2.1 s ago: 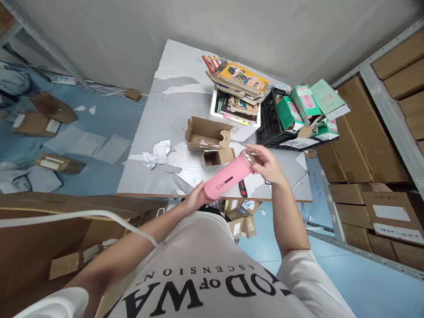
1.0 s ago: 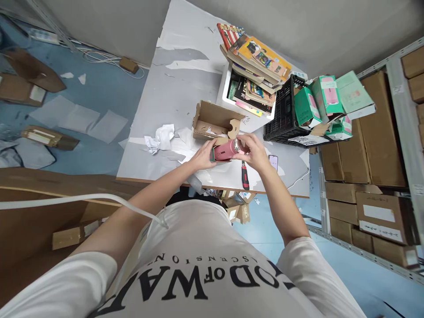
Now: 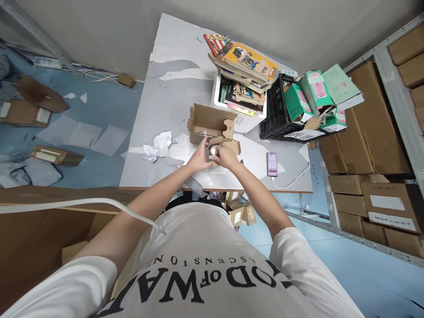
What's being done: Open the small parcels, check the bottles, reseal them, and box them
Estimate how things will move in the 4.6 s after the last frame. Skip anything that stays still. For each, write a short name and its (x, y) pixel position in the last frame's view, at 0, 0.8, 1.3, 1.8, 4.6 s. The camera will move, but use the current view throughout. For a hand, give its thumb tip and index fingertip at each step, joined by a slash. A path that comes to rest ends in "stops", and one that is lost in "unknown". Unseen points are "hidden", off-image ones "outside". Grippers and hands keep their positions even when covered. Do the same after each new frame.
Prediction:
green and white bottle box: (213, 152) (219, 148) (212, 152) (212, 152) (348, 111)
left hand: (213, 161)/(208, 136) (217, 156)/(214, 147) (217, 161)/(210, 142) (217, 161)/(211, 141) (196, 145)/(190, 135)
right hand: (210, 155)/(215, 152) (225, 151)/(228, 139) (211, 160)/(209, 146) (213, 160)/(210, 148) (231, 148)/(232, 139)

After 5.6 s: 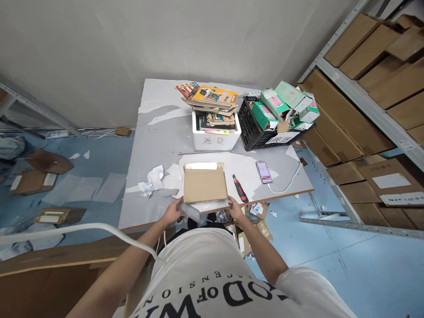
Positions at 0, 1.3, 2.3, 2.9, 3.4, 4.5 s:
red and black utility knife: (240, 188) (238, 186) (205, 180) (240, 183) (251, 183) (245, 188)
right hand: (226, 205)/(226, 196) (240, 194)/(242, 185) (214, 185)/(199, 182) (253, 186)/(237, 183) (254, 192)/(255, 183) (221, 186)/(229, 174)

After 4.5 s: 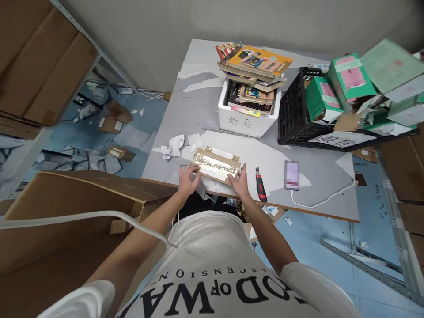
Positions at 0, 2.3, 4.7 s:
opened brown cardboard parcel: (216, 166) (212, 169) (255, 231)
crumpled white paper: (173, 148) (188, 169) hidden
left hand: (197, 174)/(198, 169) (192, 166)/(193, 164) (219, 210)/(221, 202)
right hand: (229, 174)/(244, 164) (225, 180)/(233, 175) (247, 235)/(251, 228)

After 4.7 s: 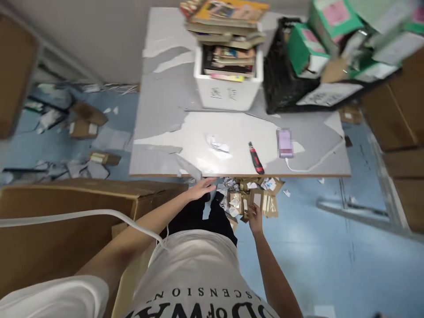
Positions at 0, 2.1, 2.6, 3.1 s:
large open cardboard carton: (70, 238) (28, 270) (29, 273) (52, 264)
left hand: (215, 187)/(217, 181) (90, 303)/(94, 306) (114, 247)/(115, 248) (125, 218)/(130, 218)
right hand: (249, 208)/(251, 201) (82, 189)/(83, 183) (83, 200)/(79, 193) unknown

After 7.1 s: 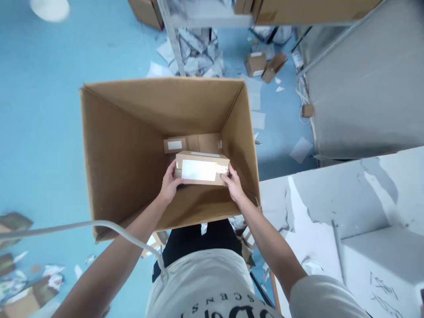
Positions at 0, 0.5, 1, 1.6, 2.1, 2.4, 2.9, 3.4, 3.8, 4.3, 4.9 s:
sealed brown parcel with white labels: (202, 170) (220, 188) (291, 248) (310, 295) (312, 290) (317, 300) (310, 282) (310, 277) (310, 275) (295, 279) (308, 267)
left hand: (183, 179)/(177, 159) (191, 204)/(192, 165) (298, 264)/(309, 231) outside/(336, 288) (329, 311)/(334, 283) outside/(347, 294) (325, 301)/(331, 272) (326, 295)/(327, 260) (313, 284)/(309, 265) (320, 285)/(303, 273) (327, 271)/(317, 261)

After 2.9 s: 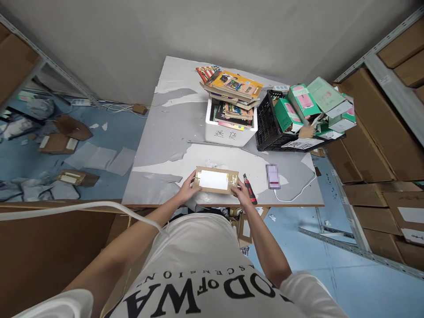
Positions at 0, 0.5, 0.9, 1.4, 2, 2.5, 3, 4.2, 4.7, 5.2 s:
sealed brown parcel with white labels: (216, 180) (215, 177) (216, 176) (215, 190) (216, 172) (216, 174) (215, 183) (215, 179) (216, 176) (215, 180)
left hand: (202, 187)/(197, 170) (203, 183)/(192, 168) (198, 188)/(198, 180) (196, 185)/(195, 190) (200, 170)/(200, 171) (196, 188)/(197, 180) (196, 179)/(194, 184) (195, 181)/(196, 181) (199, 171)/(196, 179) (195, 192)/(197, 185)
right hand: (231, 187)/(234, 176) (230, 185)/(235, 174) (228, 193)/(229, 185) (233, 189)/(231, 192) (231, 172)/(229, 176) (231, 191)/(230, 180) (234, 182)/(235, 191) (232, 188)/(231, 183) (232, 177)/(231, 182) (228, 194)/(231, 183)

